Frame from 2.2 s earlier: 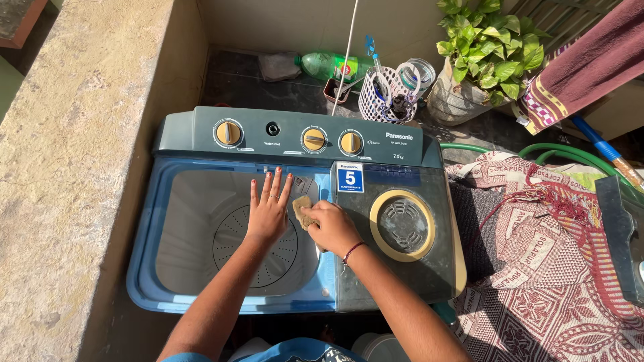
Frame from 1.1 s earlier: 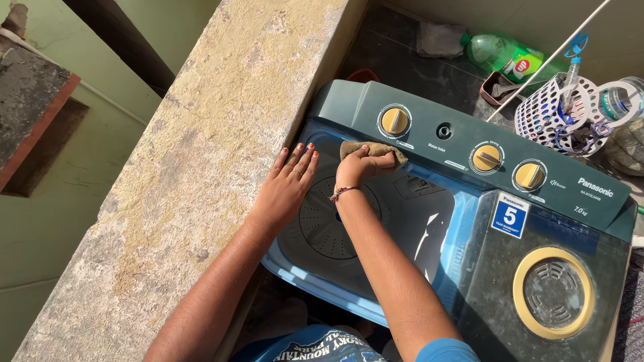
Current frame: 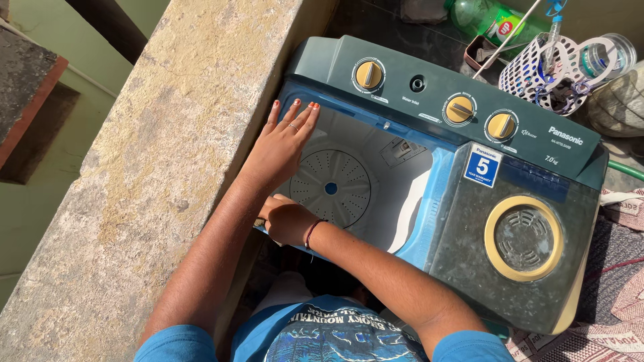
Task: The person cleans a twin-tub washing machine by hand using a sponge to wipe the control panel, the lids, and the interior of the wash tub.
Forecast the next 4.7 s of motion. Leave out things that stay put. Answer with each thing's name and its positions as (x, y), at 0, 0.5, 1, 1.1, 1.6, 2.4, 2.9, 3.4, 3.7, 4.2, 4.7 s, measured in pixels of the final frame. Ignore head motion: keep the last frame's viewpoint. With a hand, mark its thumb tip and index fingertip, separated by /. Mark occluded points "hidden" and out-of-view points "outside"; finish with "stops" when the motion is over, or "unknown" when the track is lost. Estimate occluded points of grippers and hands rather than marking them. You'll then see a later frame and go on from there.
tan scrub sponge: (261, 220) (342, 246) (468, 167) (465, 184) (452, 263) (509, 142) (586, 196) (560, 221) (556, 193) (591, 161) (584, 213)
left hand: (288, 141)/(314, 107) (355, 165)/(385, 134) (414, 203)/(440, 175) (419, 197)/(447, 175) (492, 197)/(497, 158) (495, 199)/(488, 153) (508, 204)/(501, 157) (517, 234)/(544, 197) (520, 228)/(533, 177) (524, 221)/(527, 177) (518, 219)/(526, 180)
right hand: (272, 221)/(247, 211) (359, 262)/(345, 258) (464, 195)/(469, 167) (462, 211)/(465, 183) (455, 288)/(458, 261) (503, 170)/(498, 150) (570, 221)/(566, 201) (534, 240)/(548, 219) (531, 210)/(545, 191) (573, 176)/(581, 159) (558, 229)/(571, 210)

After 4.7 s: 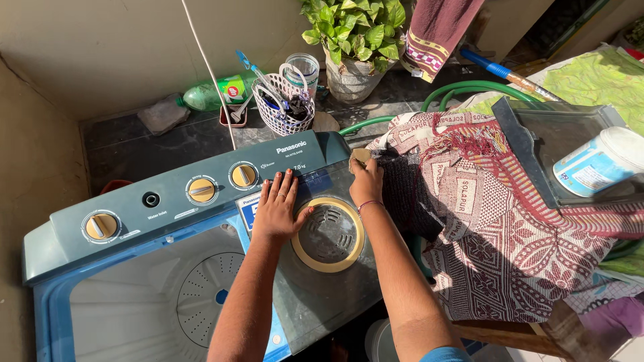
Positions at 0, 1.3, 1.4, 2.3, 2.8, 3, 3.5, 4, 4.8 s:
tan scrub sponge: (360, 158) (352, 186) (340, 180) (277, 205) (354, 193) (354, 195) (302, 166) (328, 135) (373, 177)
left hand: (311, 207)/(292, 177) (282, 218)/(275, 196) (281, 237)/(272, 214) (295, 259)/(266, 213) (281, 207)/(260, 177) (281, 197)/(257, 169) (284, 195)/(261, 166) (283, 195)/(261, 166) (288, 192)/(269, 162)
right hand: (359, 180)/(353, 162) (356, 206)/(345, 191) (344, 197)/(334, 183) (289, 220)/(279, 218) (361, 210)/(349, 202) (361, 214)/(350, 203) (302, 187)/(290, 171) (335, 147)/(332, 127) (374, 190)/(376, 185)

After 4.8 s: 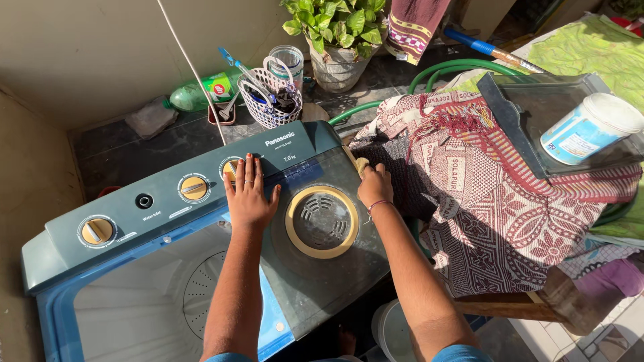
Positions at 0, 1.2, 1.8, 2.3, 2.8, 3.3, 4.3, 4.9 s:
tan scrub sponge: (362, 165) (343, 164) (335, 131) (348, 159) (369, 212) (352, 180) (270, 246) (225, 203)
left hand: (277, 186)/(254, 159) (333, 172)/(326, 143) (335, 176)/(326, 147) (327, 177)/(319, 149) (324, 192)/(317, 170) (307, 238)/(286, 208) (233, 255)/(219, 230) (204, 274)/(188, 247)
right hand: (364, 178)/(366, 173) (344, 180)/(344, 160) (337, 140)/(336, 124) (351, 175)/(352, 162) (372, 230)/(373, 210) (350, 184)/(356, 181) (265, 265)/(267, 262) (224, 226)/(219, 224)

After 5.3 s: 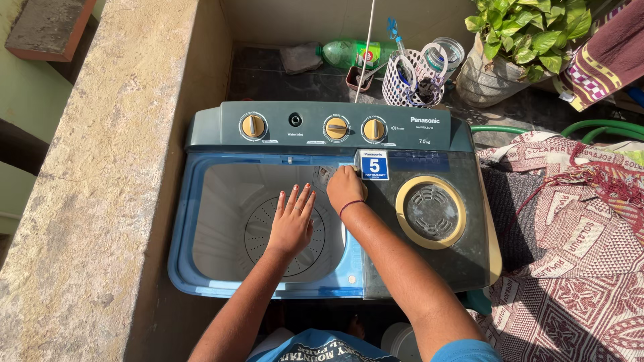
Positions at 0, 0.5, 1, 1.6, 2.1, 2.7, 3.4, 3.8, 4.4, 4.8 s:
tan scrub sponge: (354, 169) (338, 247) (418, 227) (496, 210) (439, 137) (471, 118) (490, 204) (479, 213) (473, 169) (471, 146)
left hand: (307, 221)/(312, 193) (324, 211)/(329, 183) (409, 186)/(410, 157) (432, 171)/(422, 142) (424, 172)/(422, 146) (428, 170)/(422, 145) (434, 173)/(427, 149) (446, 205)/(444, 155) (441, 199)/(431, 160) (438, 193)/(431, 159)
right hand: (339, 187)/(341, 183) (340, 257)/(337, 246) (424, 250)/(415, 229) (494, 226)/(501, 209) (424, 152)/(427, 141) (458, 139)/(462, 119) (478, 220)/(477, 205) (467, 229)/(469, 214) (463, 185)/(463, 173) (456, 152)/(458, 132)

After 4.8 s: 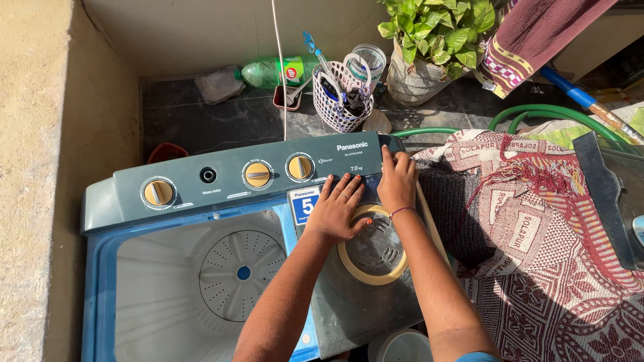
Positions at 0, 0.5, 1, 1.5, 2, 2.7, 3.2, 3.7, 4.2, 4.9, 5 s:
tan scrub sponge: (398, 161) (392, 132) (409, 146) (434, 198) (441, 248) (365, 254) (410, 177) (346, 179) (352, 184) (379, 210) (369, 211)
left hand: (370, 220)/(359, 184) (368, 216)/(359, 184) (364, 215)/(361, 184) (369, 213)/(365, 181) (366, 212)/(364, 181) (366, 204)/(362, 181) (351, 195)/(334, 164) (358, 196)/(328, 166) (363, 201)/(339, 166) (351, 192)/(340, 165) (350, 191)/(340, 166)
right hand: (385, 169)/(383, 149) (390, 135)/(396, 120) (401, 153)/(405, 152) (424, 204)/(429, 201) (424, 259)/(432, 250) (356, 278)/(355, 265) (400, 193)/(414, 172) (367, 193)/(352, 193) (364, 197)/(358, 198) (384, 231)/(379, 213) (373, 233)/(367, 216)

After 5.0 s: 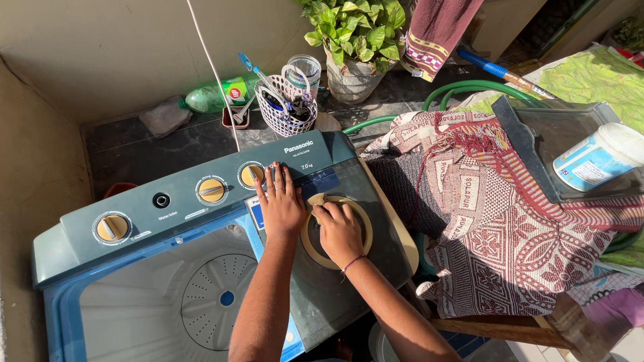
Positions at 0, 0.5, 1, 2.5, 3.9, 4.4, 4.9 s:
tan scrub sponge: (316, 202) (356, 212) (323, 177) (375, 184) (315, 177) (323, 197) (323, 197)
left hand: (297, 189)/(282, 167) (297, 188)/(283, 167) (301, 190)/(278, 165) (309, 192)/(290, 171) (298, 196)/(273, 177) (297, 197)/(274, 177) (289, 197)/(266, 176)
right hand: (324, 221)/(315, 207) (371, 222)/(360, 216) (337, 181)/(322, 164) (382, 204)/(366, 189) (310, 223)/(304, 196) unknown

